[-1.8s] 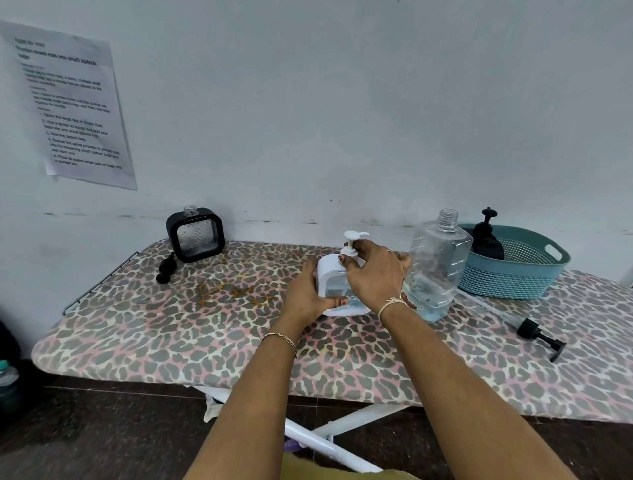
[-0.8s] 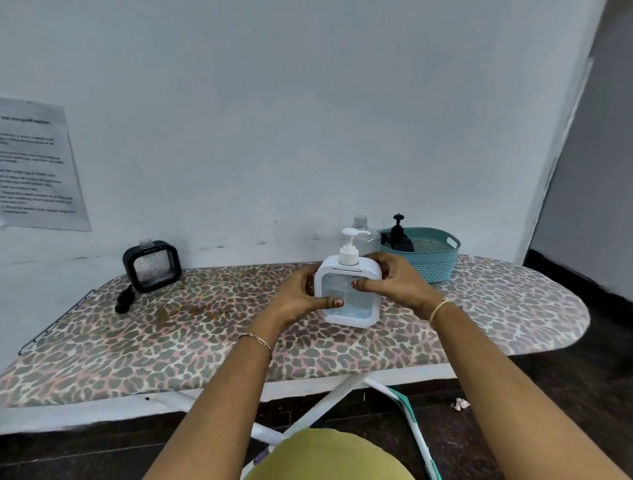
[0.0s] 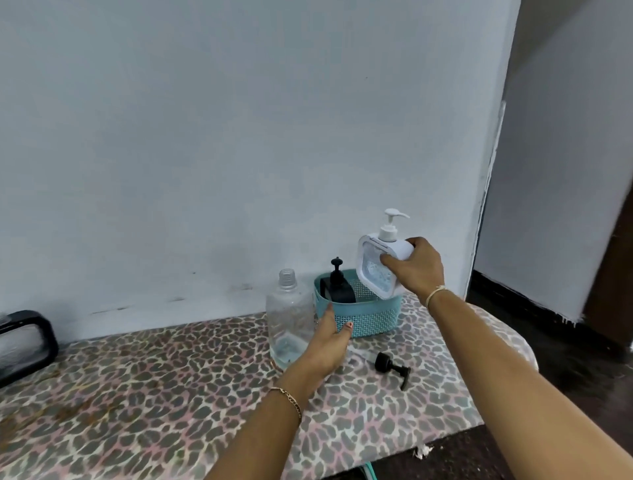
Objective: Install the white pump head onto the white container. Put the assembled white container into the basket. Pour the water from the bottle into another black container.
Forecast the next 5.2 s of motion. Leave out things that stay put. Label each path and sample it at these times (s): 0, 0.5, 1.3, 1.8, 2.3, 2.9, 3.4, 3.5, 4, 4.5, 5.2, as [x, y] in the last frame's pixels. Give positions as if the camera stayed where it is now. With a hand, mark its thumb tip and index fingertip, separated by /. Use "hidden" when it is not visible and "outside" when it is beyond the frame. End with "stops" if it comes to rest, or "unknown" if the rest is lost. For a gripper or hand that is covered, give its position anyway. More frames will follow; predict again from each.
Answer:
white square pump dispenser: [383, 264] [363, 278] [359, 291] stops
black square container with clear window: [18, 348] [18, 348] [18, 348] [18, 348] [18, 348] [18, 348] [18, 348] [13, 347] [31, 344] [140, 371] [188, 378]
left hand: [352, 322]/[333, 297] [339, 303]/[331, 303] [334, 301]/[329, 305] [347, 329]/[344, 325] [246, 391]/[241, 381] [28, 397]/[16, 387] outside [3, 349]/outside [11, 345]/outside [123, 380]/[96, 360] [187, 393]/[153, 363]
right hand: [382, 256]/[403, 244] [357, 268]/[378, 263] [352, 270]/[369, 275] [357, 295]/[372, 282] [274, 372]/[290, 364] [72, 384]/[91, 352] [43, 347]/[63, 314] [43, 348]/[59, 318] [45, 347]/[70, 318] [134, 368]/[164, 329] [198, 360]/[229, 335]

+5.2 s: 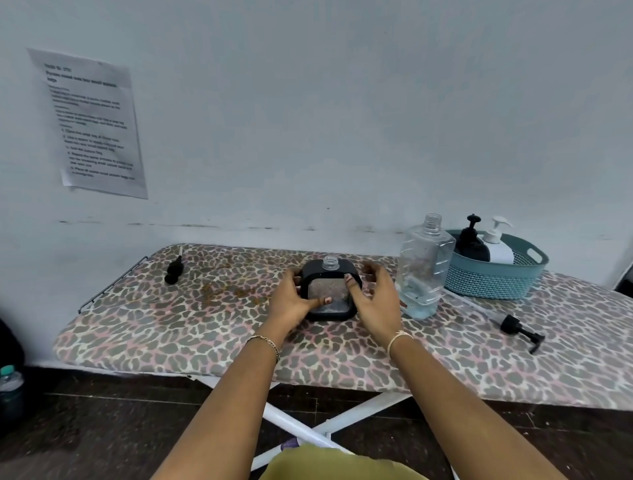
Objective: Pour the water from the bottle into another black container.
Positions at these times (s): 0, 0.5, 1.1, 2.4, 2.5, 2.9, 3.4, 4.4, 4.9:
black square container with clear window: [330, 290] [342, 285] stops
large clear plastic bottle: [424, 267] [424, 267] [411, 256] [406, 245] [406, 245] [408, 244] stops
left hand: [332, 300]/[304, 272] [345, 294]/[316, 271] [347, 291]/[321, 266] stops
right hand: [347, 276]/[367, 263] [387, 275]/[457, 258] [391, 267]/[418, 246] [403, 256]/[390, 222] [404, 256]/[390, 223] stops

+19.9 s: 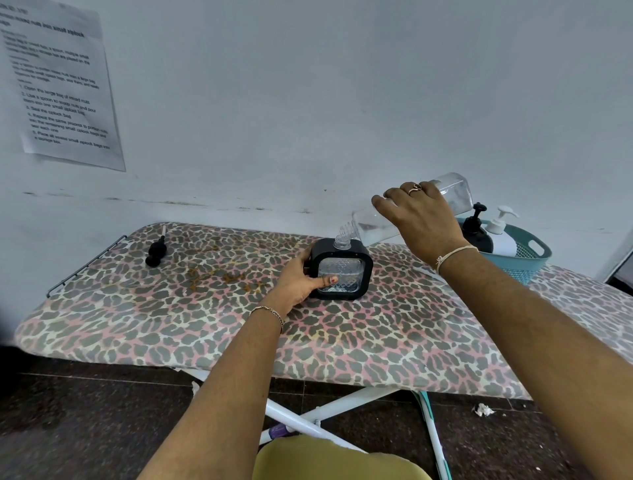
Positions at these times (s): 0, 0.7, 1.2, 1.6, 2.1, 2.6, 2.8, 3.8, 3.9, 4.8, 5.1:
large clear plastic bottle: [405, 212] [406, 212] [406, 211] [407, 211] [406, 210] [406, 210] [406, 210] [413, 237] [412, 242] [421, 250] [423, 253]
right hand: [416, 220]/[387, 201] [416, 218]/[388, 201] [416, 218]/[386, 199] [417, 217]/[387, 199] [415, 217]/[387, 200] [416, 217]/[386, 198] [417, 217]/[386, 199] [407, 250]/[399, 214] [404, 254]/[402, 217] [397, 252]/[426, 235] [398, 250]/[430, 234]

